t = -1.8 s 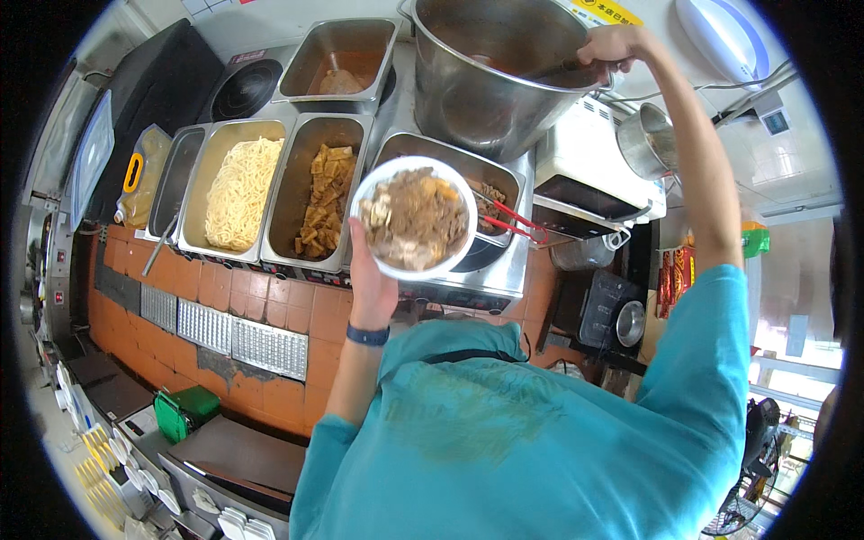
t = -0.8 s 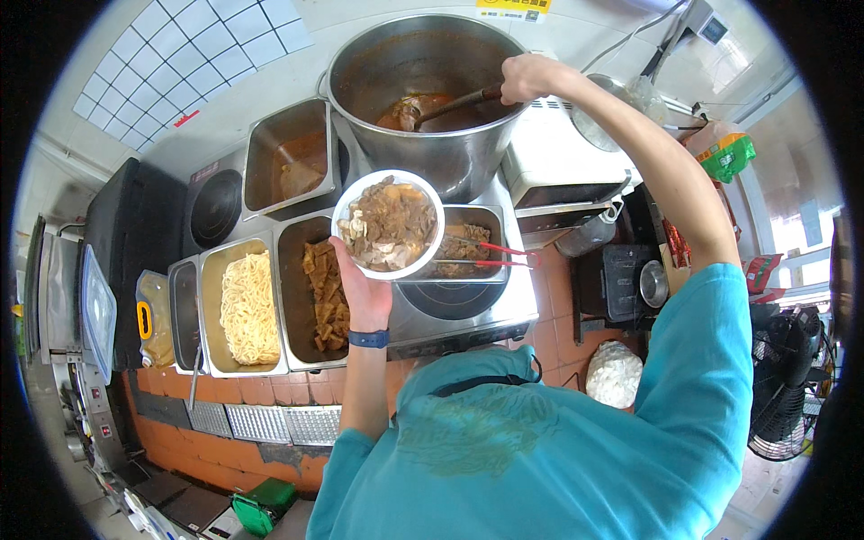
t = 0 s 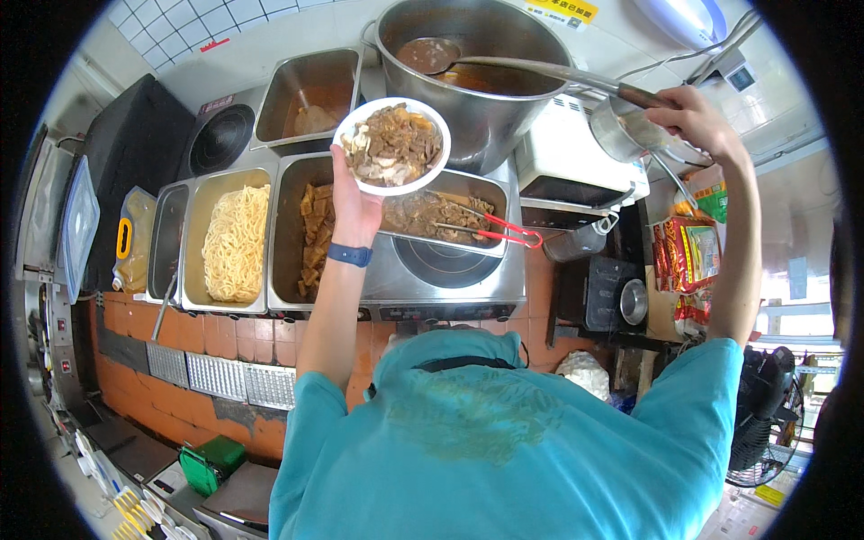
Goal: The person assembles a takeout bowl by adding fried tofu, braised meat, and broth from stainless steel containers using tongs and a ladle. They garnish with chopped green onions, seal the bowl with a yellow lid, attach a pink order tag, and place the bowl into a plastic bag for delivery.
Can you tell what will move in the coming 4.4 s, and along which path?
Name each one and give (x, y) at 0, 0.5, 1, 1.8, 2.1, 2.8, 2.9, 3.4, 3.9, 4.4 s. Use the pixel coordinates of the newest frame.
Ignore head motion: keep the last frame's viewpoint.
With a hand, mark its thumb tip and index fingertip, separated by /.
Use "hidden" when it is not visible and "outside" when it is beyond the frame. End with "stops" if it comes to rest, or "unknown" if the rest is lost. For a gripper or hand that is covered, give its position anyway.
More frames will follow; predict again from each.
white takeout bowl of meat: (391, 146) (405, 141) (401, 143) (392, 140) (386, 135) (390, 157) (391, 162) (397, 153) (407, 131) (405, 142)
long metal ladle: (533, 67) (583, 68) (599, 110) (596, 110) (585, 97) (511, 69) (505, 71) (543, 72) (596, 69) (596, 102)
left hand: (334, 147)/(360, 133) (341, 138)/(372, 126) (332, 133)/(368, 122) (323, 129)/(360, 120) (318, 128)/(354, 117) (324, 152)/(356, 140) (326, 156)/(358, 144) (333, 146)/(366, 134) (339, 115)/(375, 108) (337, 122)/(374, 116)
right hand: (651, 113)/(658, 123) (749, 160)/(750, 141) (745, 221)/(752, 189) (737, 232)/(741, 205) (741, 215)/(748, 190) (593, 71)/(594, 64) (586, 72)/(587, 65) (656, 101)/(667, 111) (754, 166)/(749, 153) (752, 229)/(762, 193)

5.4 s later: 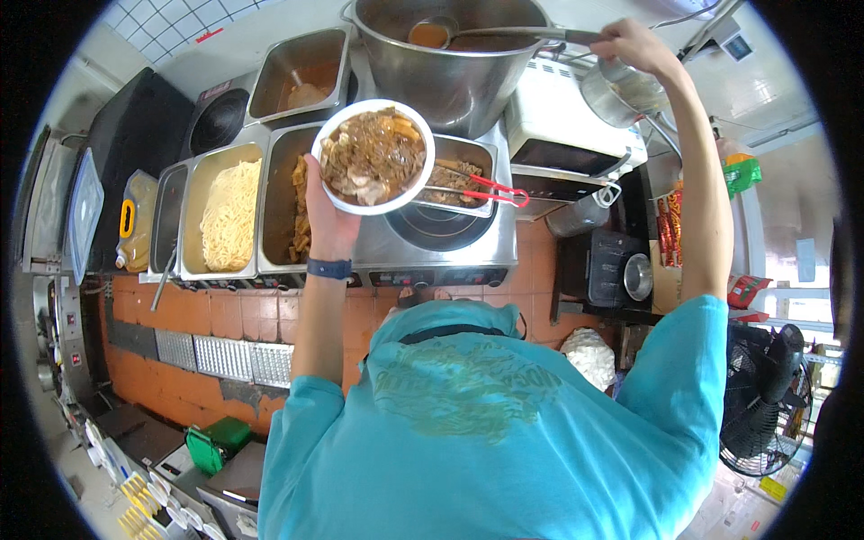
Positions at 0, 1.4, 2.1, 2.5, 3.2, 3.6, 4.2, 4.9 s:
white takeout bowl of meat: (374, 157) hidden (394, 283) (393, 273) (344, 392) (329, 489) outside (434, 538)
red-handled metal tongs: (478, 186) (452, 180) (444, 149) (473, 230) (456, 267) hidden hidden hidden
right hand: (594, 45)/(604, 49) (484, 192)/(493, 173) (486, 156)/(493, 146) (535, 224)/(533, 217) (383, 323)/(380, 320) (312, 464)/(315, 463) (382, 537)/(379, 533) (413, 531)/(413, 530)

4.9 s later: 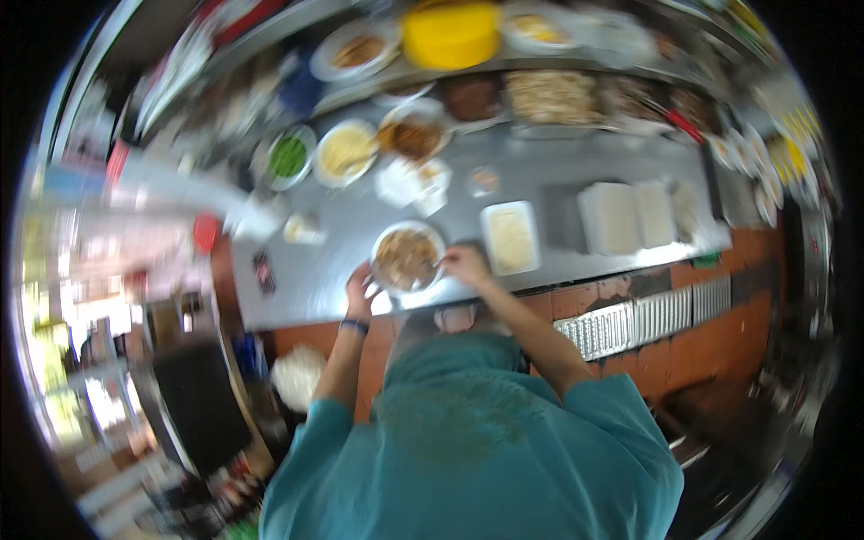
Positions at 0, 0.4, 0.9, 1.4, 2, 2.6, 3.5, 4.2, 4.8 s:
white takeout bowl of meat: (408, 258) (380, 245) stops
small metal spoon: (354, 159) (354, 159) (359, 159) (351, 158) (366, 171) (337, 164) stops
handful of chopped green herbs: hidden hidden hidden hidden hidden hidden (292, 148) (323, 246) (314, 256)
left hand: (360, 269)/(369, 262) (345, 255)/(356, 246) (343, 218)/(343, 211) (344, 185)/(353, 175) (332, 204)/(338, 195) (340, 260)/(344, 253) (329, 275)/(338, 268) (351, 265)/(354, 256) (349, 274)/(350, 268)
right hand: (442, 264)/(442, 263) (396, 206)/(401, 206) (385, 157)/(381, 149) (372, 162)/(366, 157) (387, 178)/(386, 178) (375, 176)/(368, 166) (312, 132)/(316, 125) (379, 237)/(376, 226) (452, 43)/(453, 22)

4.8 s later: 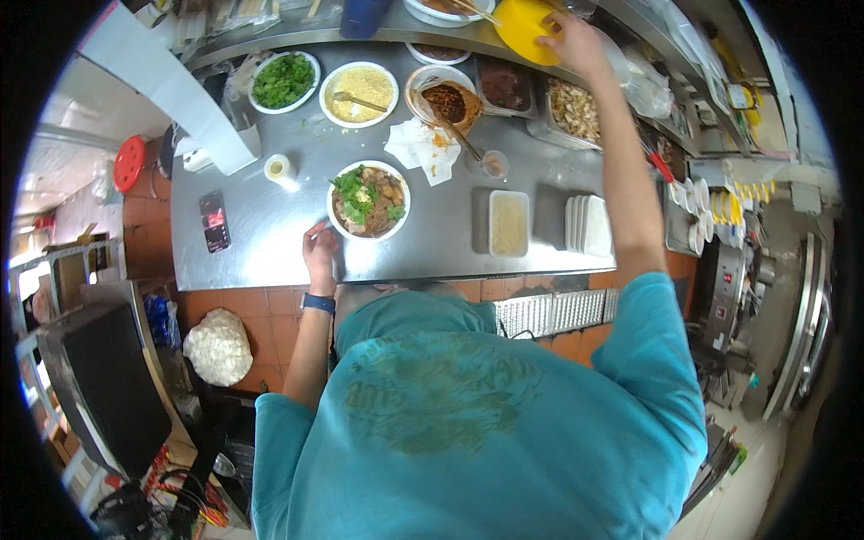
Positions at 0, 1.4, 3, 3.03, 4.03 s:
yellow plastic lid: (529, 30) (347, 172) (377, 208) (376, 208) (386, 219)
left hand: (324, 231)/(323, 225) (311, 243)/(314, 236) (365, 163)/(364, 167) (364, 162)/(363, 166) (378, 254)/(362, 238)
right hand: (539, 37)/(548, 20) (400, 172)/(398, 158) (383, 164)/(391, 169) (383, 164)/(391, 169) (400, 260)/(421, 239)

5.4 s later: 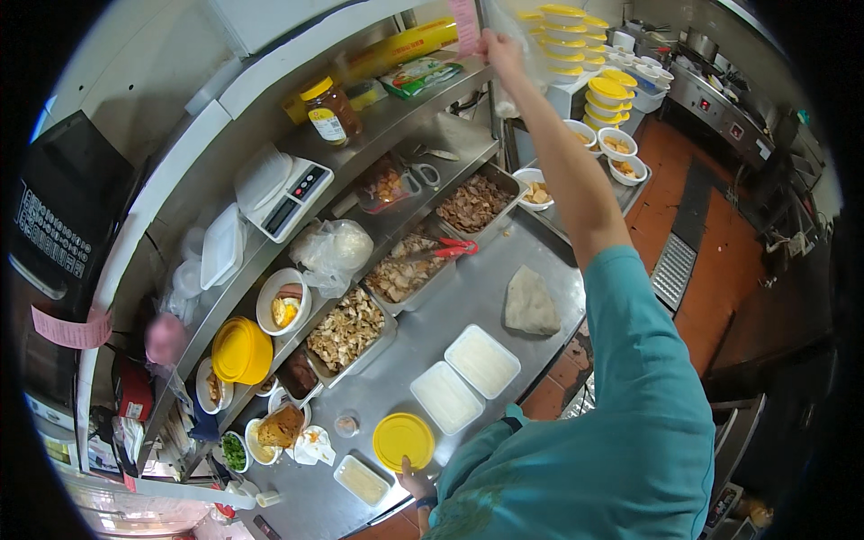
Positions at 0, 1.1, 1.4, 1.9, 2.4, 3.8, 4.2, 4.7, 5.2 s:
long pink order ticket: (466, 26) (423, 295) (377, 472) (427, 510) (433, 453) (431, 460) stops
left hand: (404, 459)/(397, 454) (405, 472)/(399, 465) (423, 477)/(401, 467) (453, 520)/(446, 511) outside (386, 479)/(363, 480) (373, 488)/(359, 481) (387, 428)/(383, 428) (357, 257)/(338, 230)
right hand: (478, 37)/(478, 37) (452, 248)/(442, 240) (402, 452)/(394, 443) (412, 465)/(414, 471) (416, 427)/(432, 424) (435, 388)/(430, 373) (444, 357)/(455, 363) outside outside

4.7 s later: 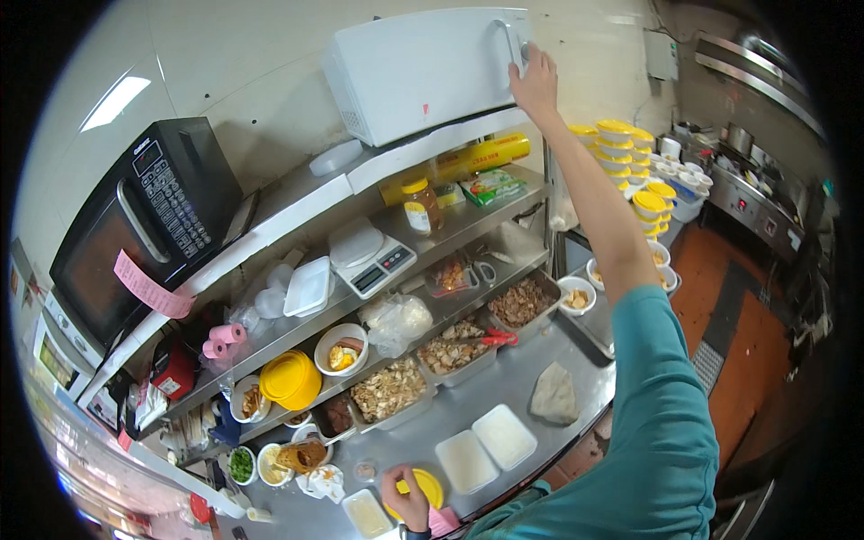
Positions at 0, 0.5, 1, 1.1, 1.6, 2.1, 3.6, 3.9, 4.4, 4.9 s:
white microwave door: (429, 74) (423, 73) (404, 132) (306, 139) (301, 186) (330, 187) hidden hidden hidden hidden
takeout container with yellow lid: hidden hidden (441, 79) (429, 82) (416, 81) (456, 78) outside outside (314, 538) (304, 538)
left hand: (410, 470)/(406, 469) (436, 318)/(429, 296) (489, 218)/(458, 180) (467, 218)/(429, 193) (429, 319)/(388, 289) (457, 320)/(444, 302) outside outside outside outside
right hand: (514, 70)/(528, 51) (503, 60)/(511, 42) (494, 45)/(483, 51) (449, 60)/(454, 70) (428, 56)/(430, 64) (483, 52)/(476, 59) (358, 531)/(356, 531) (339, 528)/(339, 528) (348, 530)/(350, 531) outside

